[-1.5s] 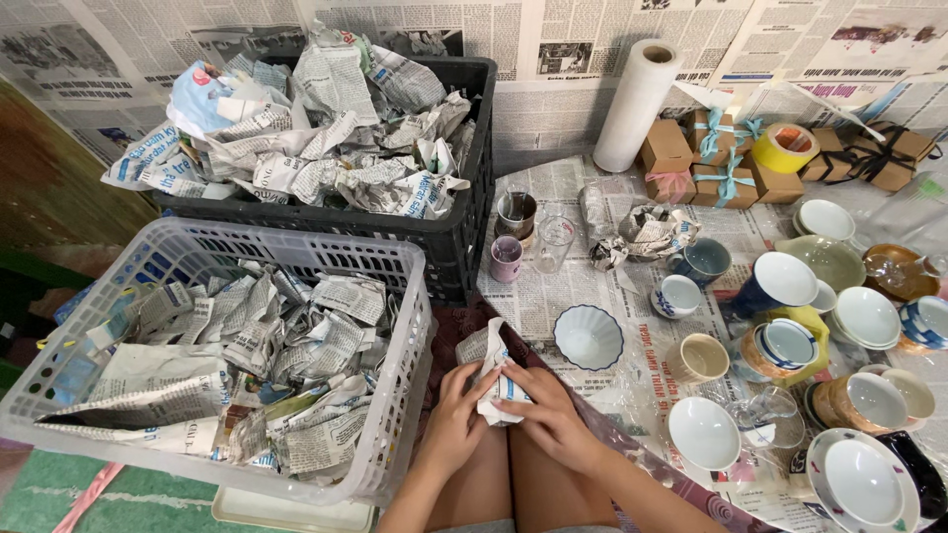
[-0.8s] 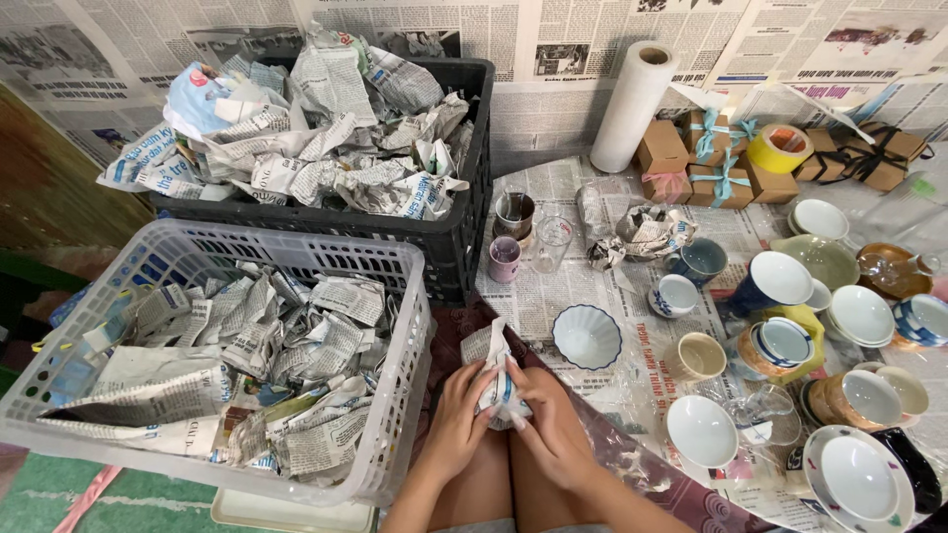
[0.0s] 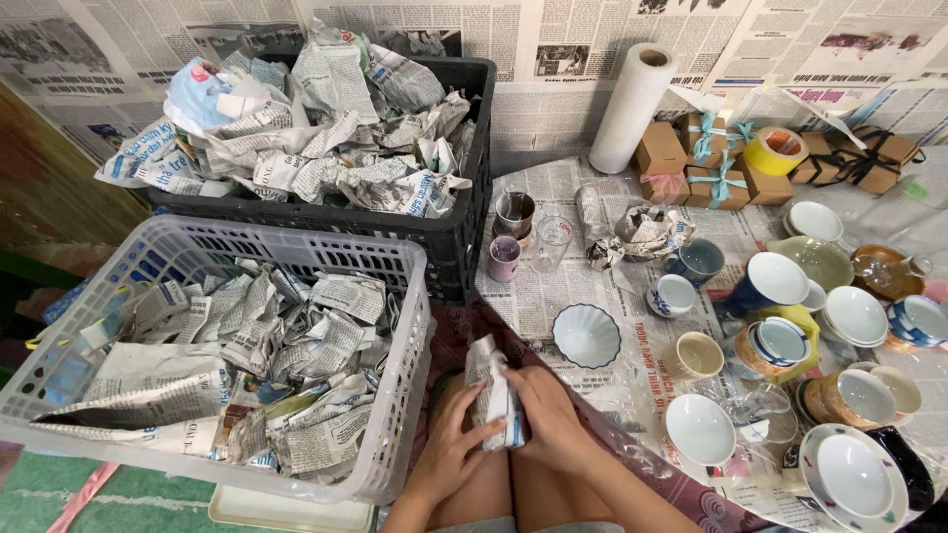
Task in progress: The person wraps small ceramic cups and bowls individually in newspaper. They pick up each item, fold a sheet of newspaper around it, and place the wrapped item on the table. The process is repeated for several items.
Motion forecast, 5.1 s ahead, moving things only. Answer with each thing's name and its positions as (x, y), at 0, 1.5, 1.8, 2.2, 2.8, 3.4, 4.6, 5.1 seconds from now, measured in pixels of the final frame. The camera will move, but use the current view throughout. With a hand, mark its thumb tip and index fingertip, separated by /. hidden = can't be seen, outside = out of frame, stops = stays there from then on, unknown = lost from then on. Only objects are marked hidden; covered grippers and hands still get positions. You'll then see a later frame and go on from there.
cup wrapped in newspaper: (496, 400) (500, 408) (501, 409) (505, 412) (505, 419) (494, 414) (512, 388) (555, 394)
left hand: (491, 452)/(505, 422) (499, 431)/(496, 411) (514, 453)/(496, 426) (515, 454)/(499, 436) (510, 454)/(513, 436) (503, 447)/(502, 432) (470, 379)/(488, 364) (525, 347)/(547, 348)
right hand: (507, 438)/(506, 371) (508, 439)/(512, 425) (506, 441)/(512, 424) (507, 404)/(496, 380) (500, 396)/(489, 388) (506, 428)/(470, 379) (492, 412)/(524, 363) (560, 425)/(552, 342)

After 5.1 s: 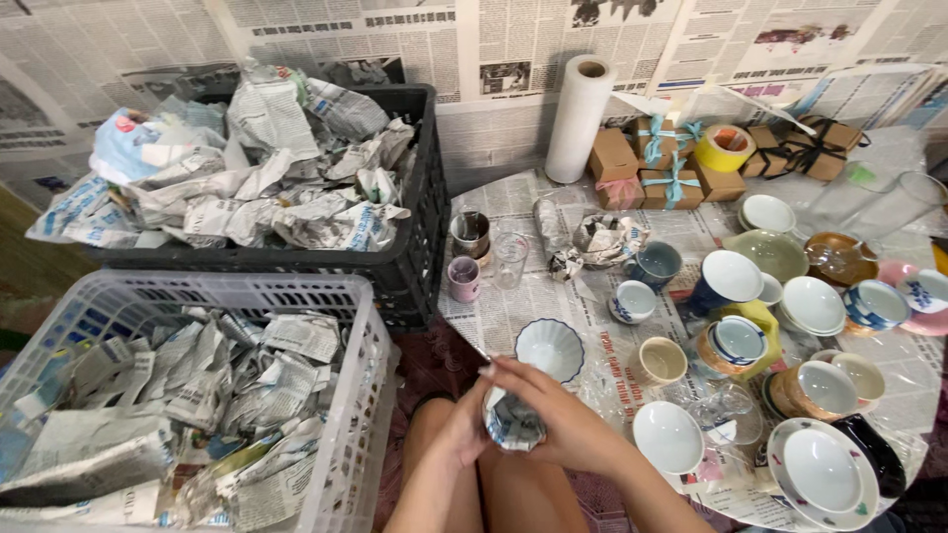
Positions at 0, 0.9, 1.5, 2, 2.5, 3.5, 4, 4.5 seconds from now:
cup wrapped in newspaper: (514, 417) (593, 292) (588, 270) (591, 271) stops
left hand: (483, 370)/(508, 368) (567, 266)/(581, 275) (565, 264)/(564, 279) (561, 264)/(545, 270) (561, 281)/(550, 272) (525, 342)/(520, 347) (516, 365)/(505, 346) (355, 472)/(369, 431)
right hand: (515, 453)/(499, 367) (588, 305)/(599, 250) (580, 294)/(594, 246) (580, 295)/(603, 252) (586, 297)/(608, 253) (577, 360)/(585, 347) (571, 354)/(588, 328) (364, 397)/(353, 355)

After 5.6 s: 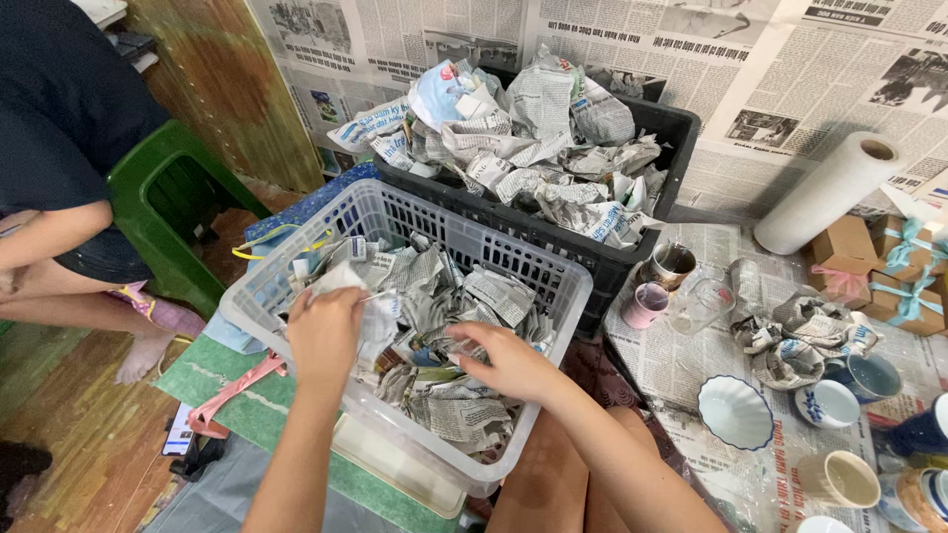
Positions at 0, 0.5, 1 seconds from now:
folded newspaper sheet: (350, 303) (456, 298) (506, 311)
left hand: (361, 301)/(362, 296) (485, 323)/(484, 310) (552, 375)/(521, 322)
right hand: (457, 360)/(450, 332) (505, 334)/(535, 269) (559, 354)/(565, 344)

